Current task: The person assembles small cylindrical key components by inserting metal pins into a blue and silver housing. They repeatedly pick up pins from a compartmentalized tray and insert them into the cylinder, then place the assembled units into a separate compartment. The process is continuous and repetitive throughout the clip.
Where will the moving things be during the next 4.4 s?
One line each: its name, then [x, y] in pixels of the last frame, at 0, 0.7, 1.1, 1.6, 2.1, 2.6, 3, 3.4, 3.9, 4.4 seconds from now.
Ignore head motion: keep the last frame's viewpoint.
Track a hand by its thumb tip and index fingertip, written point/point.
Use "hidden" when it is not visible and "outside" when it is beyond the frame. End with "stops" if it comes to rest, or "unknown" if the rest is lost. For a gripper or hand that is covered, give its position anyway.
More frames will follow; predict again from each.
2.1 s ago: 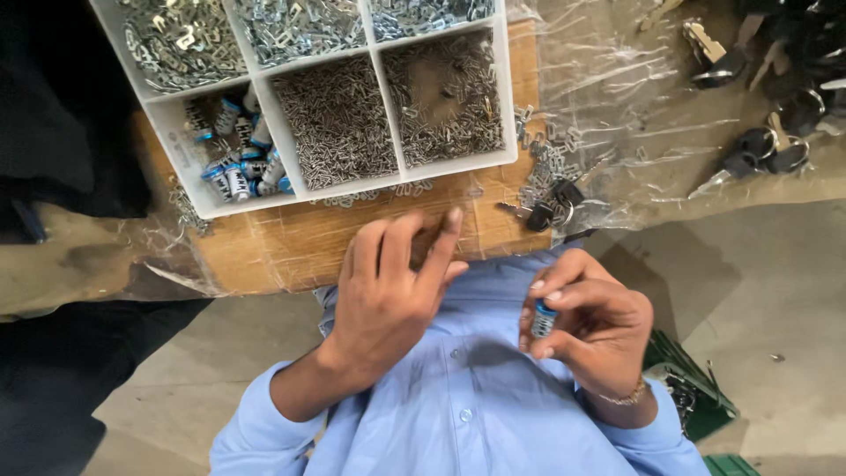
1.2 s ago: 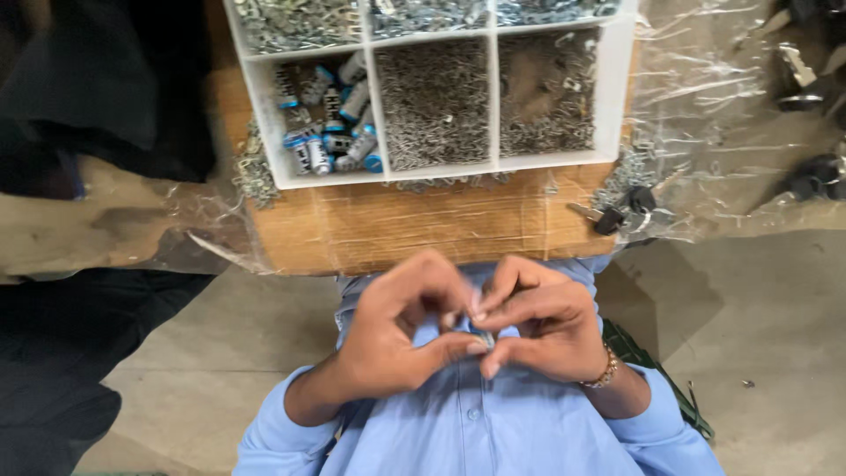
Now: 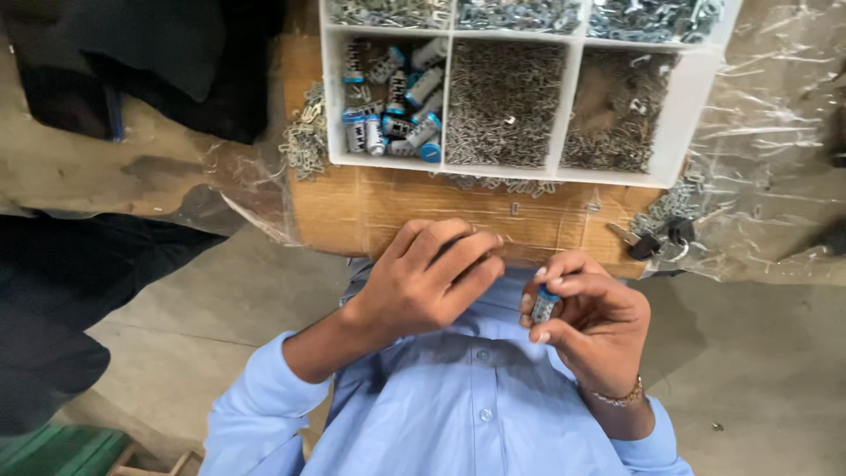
blue and silver lock cylinder: [545, 305] [549, 294] [541, 295] [624, 331] [552, 302] [564, 321] [635, 358] [674, 307] [478, 318] [501, 332]
pair of black-headed keys on a ring: [660, 241] [660, 241] [660, 241] [660, 241] [660, 241] [660, 241] [660, 241] [653, 248] [308, 305] [435, 325]
left hand: [480, 270]/[490, 256] [442, 282]/[456, 268] [514, 319]/[533, 302] [574, 271]/[588, 227] [549, 311]/[555, 310] [548, 345]/[583, 331] [631, 323]/[655, 296] [626, 271]/[635, 252] [376, 347]/[360, 313] [474, 334]/[462, 313]
right hand: [529, 330]/[549, 287] [533, 322]/[558, 276] [527, 320]/[544, 279] [610, 354]/[631, 309] [536, 326]/[559, 282] [551, 346]/[569, 304] [642, 385]/[645, 339] [688, 322]/[689, 291] [483, 331]/[479, 305] [515, 340]/[508, 319]

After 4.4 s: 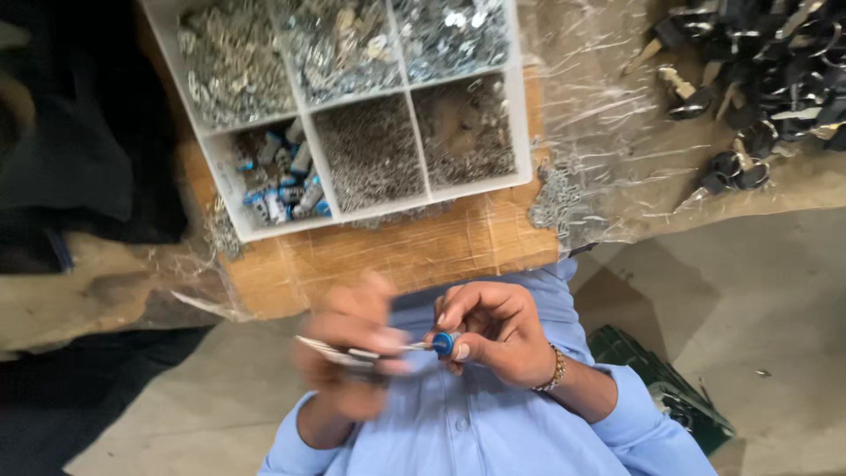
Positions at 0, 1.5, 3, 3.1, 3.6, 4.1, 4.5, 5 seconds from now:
blue and silver lock cylinder: hidden [319, 182] [425, 109] [423, 120] [416, 136] [418, 111] [415, 132] [419, 108]
left hand: [402, 355]/[385, 340] [297, 211]/[297, 186] [378, 144]/[366, 123] [379, 142]/[365, 119] [382, 149]/[357, 143] [381, 152]/[372, 134] [383, 141]/[367, 131] [378, 144]/[362, 129]
right hand: [459, 349]/[450, 331] [500, 136]/[443, 128] [449, 116]/[446, 84] [436, 133]/[443, 102] [421, 151]/[424, 119] [424, 134]/[429, 80] [418, 145]/[423, 106] [418, 140]/[426, 79]

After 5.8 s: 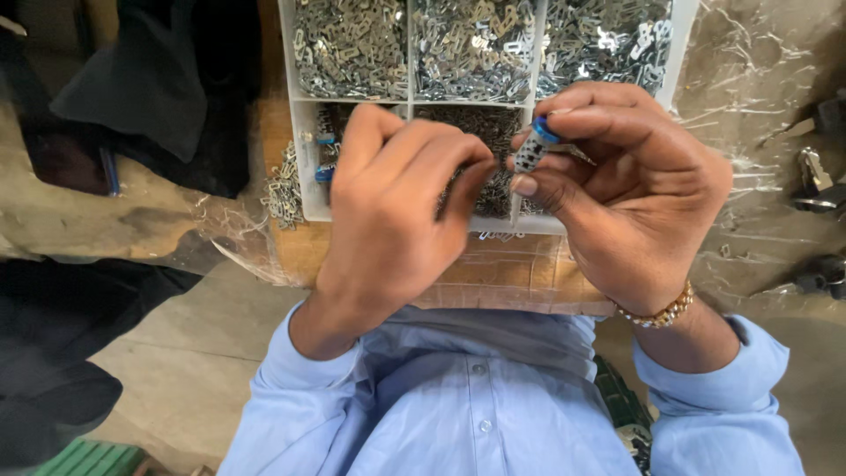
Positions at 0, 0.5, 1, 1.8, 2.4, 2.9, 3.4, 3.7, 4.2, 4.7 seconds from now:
blue and silver lock cylinder: [534, 145] [529, 157] [525, 161] [527, 142] [527, 165] [535, 138] [527, 161] [527, 167] stops
left hand: [486, 163]/[488, 151] [492, 160]/[479, 137] [492, 174]/[471, 172] [490, 160]/[486, 147] [513, 175]/[491, 159] [493, 162]/[487, 151] [502, 170]/[492, 158] [500, 180]/[479, 172] [491, 187]/[465, 189] [489, 188]/[459, 182]
right hand: [522, 173]/[556, 119] [522, 182]/[554, 131] [518, 180]/[542, 140] [515, 173]/[539, 125] [512, 178]/[547, 161] [523, 172]/[556, 115] [517, 178]/[547, 148] [515, 183]/[546, 157] [514, 181]/[553, 164] [513, 192]/[554, 168]

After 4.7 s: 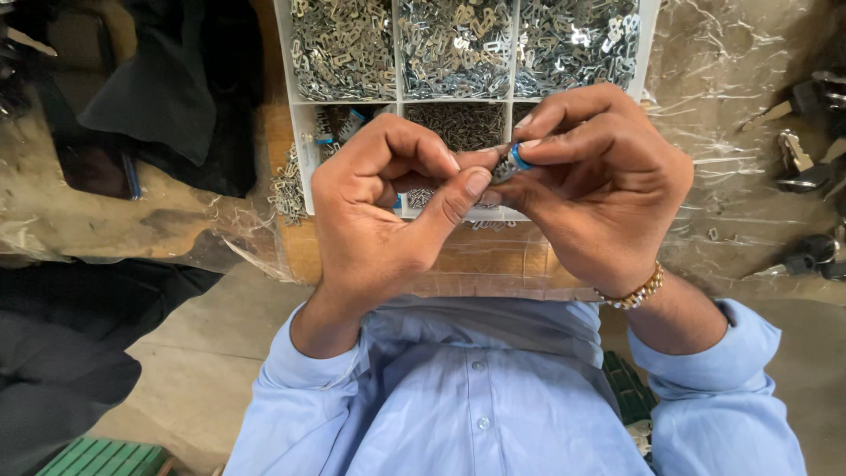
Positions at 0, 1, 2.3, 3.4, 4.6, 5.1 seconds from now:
blue and silver lock cylinder: [510, 163] [506, 128] [520, 142] [726, 341] [535, 333] [517, 323]
pair of black-headed keys on a ring: hidden hidden hidden [630, 331] [617, 258] [617, 258]
left hand: [473, 177]/[444, 173] [472, 168]/[468, 152] [461, 160]/[434, 128] [572, 345]/[597, 335] [470, 300]/[475, 293] [480, 320]/[478, 312]
right hand: [498, 181]/[533, 157] [499, 158]/[525, 99] [502, 178]/[527, 106] [695, 358]/[750, 333] [524, 354]/[546, 317] [510, 342]/[523, 306]

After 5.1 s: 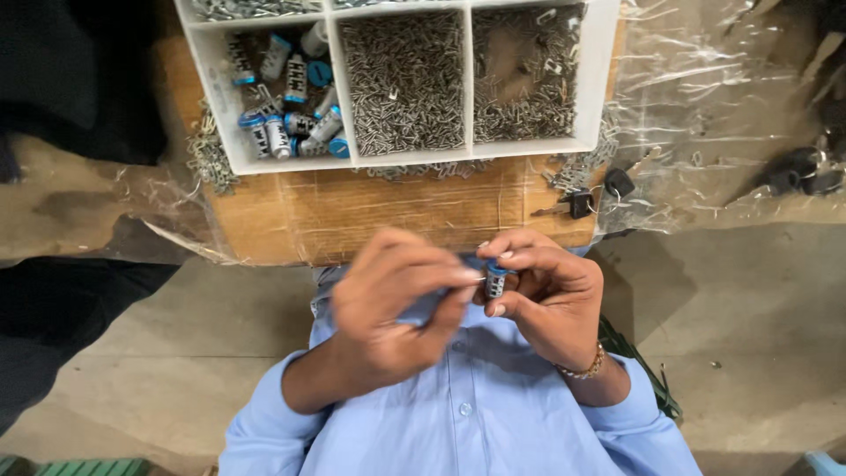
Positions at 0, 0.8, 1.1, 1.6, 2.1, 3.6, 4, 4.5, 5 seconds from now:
blue and silver lock cylinder: [496, 280] [467, 289] [446, 328] [517, 298] [497, 291] [557, 301] [568, 290] [518, 280] [496, 287]
left hand: [456, 280]/[451, 270] [450, 290]/[447, 284] [424, 312]/[419, 296] [437, 248]/[437, 209] [401, 263]/[409, 256] [504, 239]/[521, 193] [504, 250]/[525, 210] [451, 259]/[456, 249] [496, 297]/[495, 285]
right hand: [490, 302]/[501, 260] [465, 305]/[469, 271] [453, 344]/[444, 313] [509, 317]/[522, 276] [492, 311]/[502, 275] [547, 322]/[560, 283] [559, 317]/[577, 275] [511, 305]/[529, 265] [490, 309]/[503, 268]

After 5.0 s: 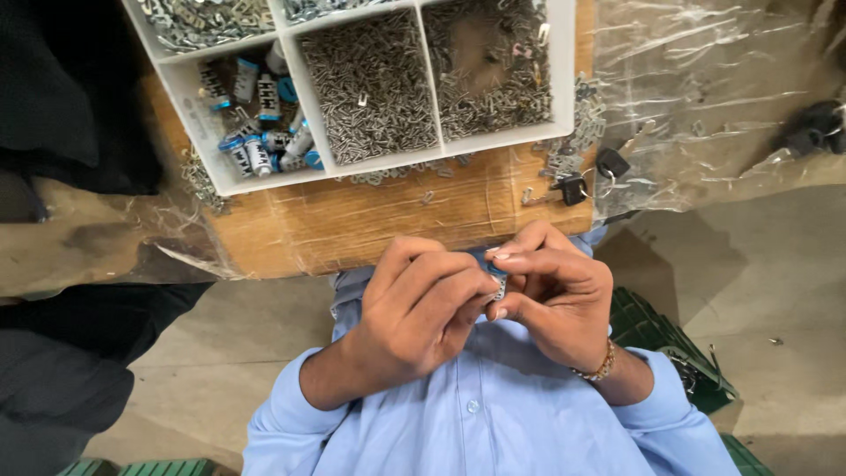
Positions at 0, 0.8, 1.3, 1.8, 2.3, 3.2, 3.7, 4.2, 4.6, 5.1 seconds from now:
blue and silver lock cylinder: [497, 282] [571, 290] [530, 286] [460, 273] [464, 285] [431, 303] [427, 281] [447, 289] [443, 302] [452, 297]
left hand: [490, 293]/[484, 281] [476, 249]/[488, 204] [442, 281]/[454, 252] [333, 275]/[335, 261] [421, 322]/[437, 307] [308, 250]/[249, 205] [279, 257]/[264, 256] [414, 326]/[417, 313] [311, 260]/[272, 230] [311, 246]/[300, 235]
right hand: [492, 305]/[502, 262] [561, 316]/[577, 270] [520, 307]/[533, 267] [459, 295]/[466, 247] [460, 302]/[462, 263] [435, 325]/[428, 288] [428, 309]/[426, 264] [449, 303]/[446, 263] [447, 330]/[441, 281] [451, 319]/[448, 277]

